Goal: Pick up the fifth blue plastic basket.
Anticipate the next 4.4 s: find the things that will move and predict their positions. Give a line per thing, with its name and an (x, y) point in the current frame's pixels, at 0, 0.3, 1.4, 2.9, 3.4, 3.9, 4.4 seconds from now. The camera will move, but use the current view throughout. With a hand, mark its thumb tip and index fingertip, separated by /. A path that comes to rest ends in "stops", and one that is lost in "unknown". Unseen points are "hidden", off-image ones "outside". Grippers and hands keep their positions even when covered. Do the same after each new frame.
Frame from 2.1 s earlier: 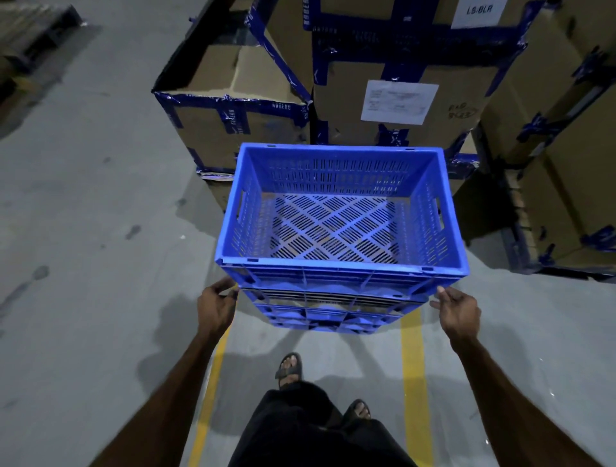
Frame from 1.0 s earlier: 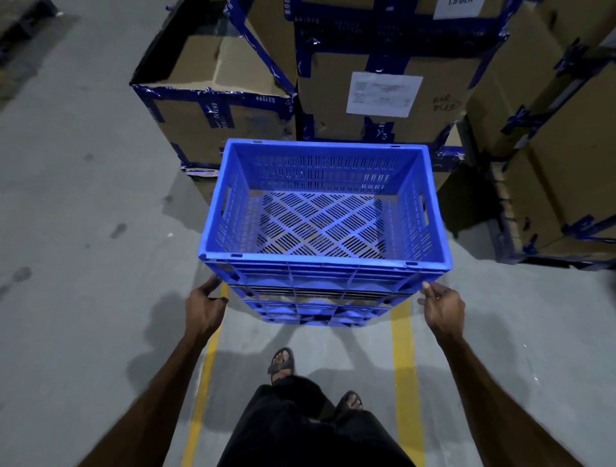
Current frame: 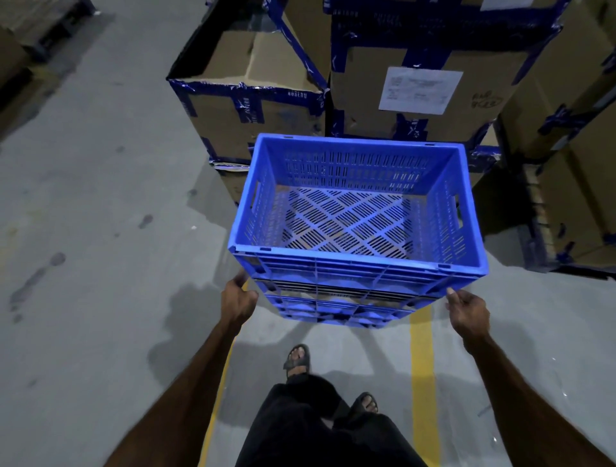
left hand: (255, 298)/(251, 271) (252, 295)/(249, 271) (256, 268)/(259, 277) (273, 195)/(253, 168) (267, 201)/(250, 167) stops
right hand: (448, 288)/(444, 301) (445, 291)/(445, 311) (443, 299)/(443, 303) (445, 214)/(477, 188) (440, 214)/(472, 178) stops

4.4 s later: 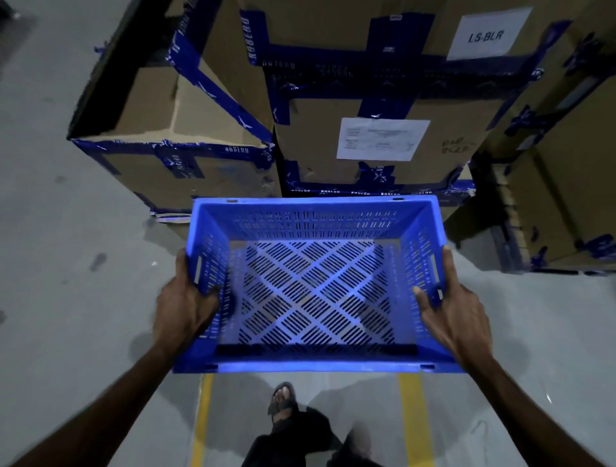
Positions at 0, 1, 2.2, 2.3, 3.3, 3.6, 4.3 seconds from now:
left hand: (217, 287)/(186, 253) (214, 283)/(192, 254) (333, 219)/(326, 197) (335, 221)/(317, 205) (334, 219)/(318, 198) (332, 219)/(318, 197) (336, 219)/(328, 179)
right hand: (417, 290)/(454, 247) (418, 289)/(452, 255) (268, 382)/(319, 362) (269, 383)/(318, 361) (269, 380)/(304, 358) (270, 384)/(307, 360) (268, 383)/(311, 357)

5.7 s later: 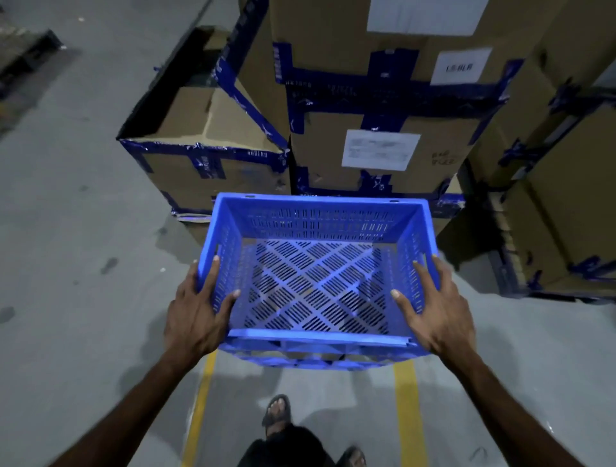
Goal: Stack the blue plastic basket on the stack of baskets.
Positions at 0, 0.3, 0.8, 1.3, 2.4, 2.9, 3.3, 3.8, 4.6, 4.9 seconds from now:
left hand: (235, 290)/(215, 259) (234, 292)/(213, 262) (221, 307)/(199, 278) (229, 365)/(192, 330) outside outside unknown
right hand: (396, 291)/(418, 264) (400, 291)/(419, 265) (413, 298)/(425, 272) (429, 343)/(448, 309) outside outside unknown

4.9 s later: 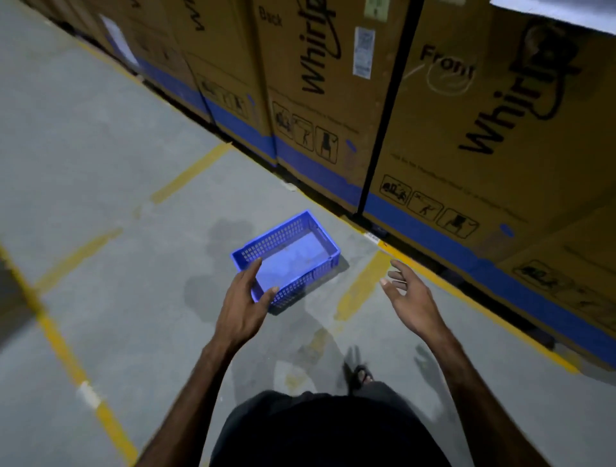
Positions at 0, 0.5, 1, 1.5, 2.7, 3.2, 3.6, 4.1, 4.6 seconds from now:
blue plastic basket with solid bottom: (288, 260) (288, 260) (288, 260) (288, 260) (281, 252) (252, 244) (226, 246) (217, 295) outside
left hand: (276, 288)/(259, 260) (256, 264)/(232, 253) (249, 244)/(233, 247) (253, 261)/(240, 264) (233, 277)/(227, 284) (177, 287)/(169, 287) (141, 325)/(136, 304) (172, 418)/(148, 405) outside
right hand: (383, 281)/(391, 262) (345, 219)/(346, 209) (322, 206)/(328, 205) (313, 221)/(317, 219) (309, 207)/(311, 204) (294, 179)/(295, 176) (256, 161)/(253, 156) (216, 207)/(201, 197) (131, 378)/(116, 379)

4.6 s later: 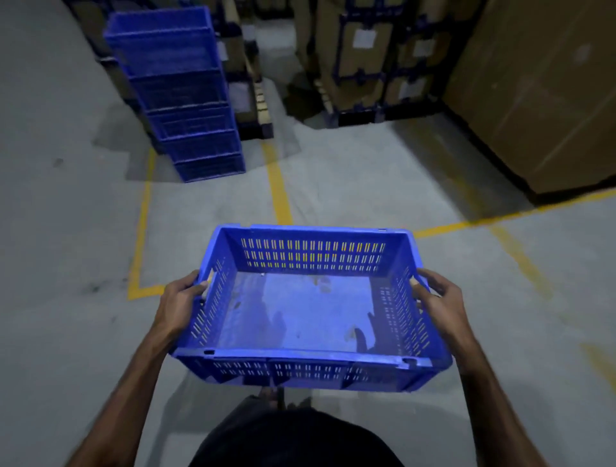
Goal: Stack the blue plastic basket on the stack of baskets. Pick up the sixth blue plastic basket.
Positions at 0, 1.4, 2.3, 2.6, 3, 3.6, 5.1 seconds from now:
blue plastic basket with solid bottom: (313, 308) (188, 131) (146, 53) (145, 32) outside outside outside
left hand: (204, 285)/(209, 272) (109, 134)/(108, 118) (77, 33)/(76, 43) (82, 13)/(86, 14) outside outside outside/(86, 4)
right hand: (411, 282)/(414, 273) (247, 102)/(255, 103) (200, 35)/(208, 36) (198, 17)/(203, 17) outside outside outside

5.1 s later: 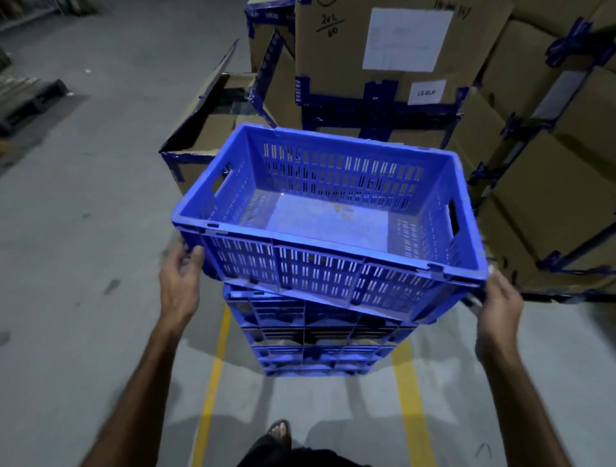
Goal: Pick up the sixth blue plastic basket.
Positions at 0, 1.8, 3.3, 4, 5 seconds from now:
blue plastic basket with solid bottom: (332, 220) (344, 211) (342, 211) stops
left hand: (200, 247)/(203, 245) (232, 312)/(234, 277) (238, 314)/(219, 279) (235, 318)/(221, 281) (229, 287)/(232, 297)
right hand: (486, 265)/(468, 261) (451, 282)/(445, 272) (446, 281)/(443, 271) (449, 284)/(446, 273) (443, 290)/(445, 271)

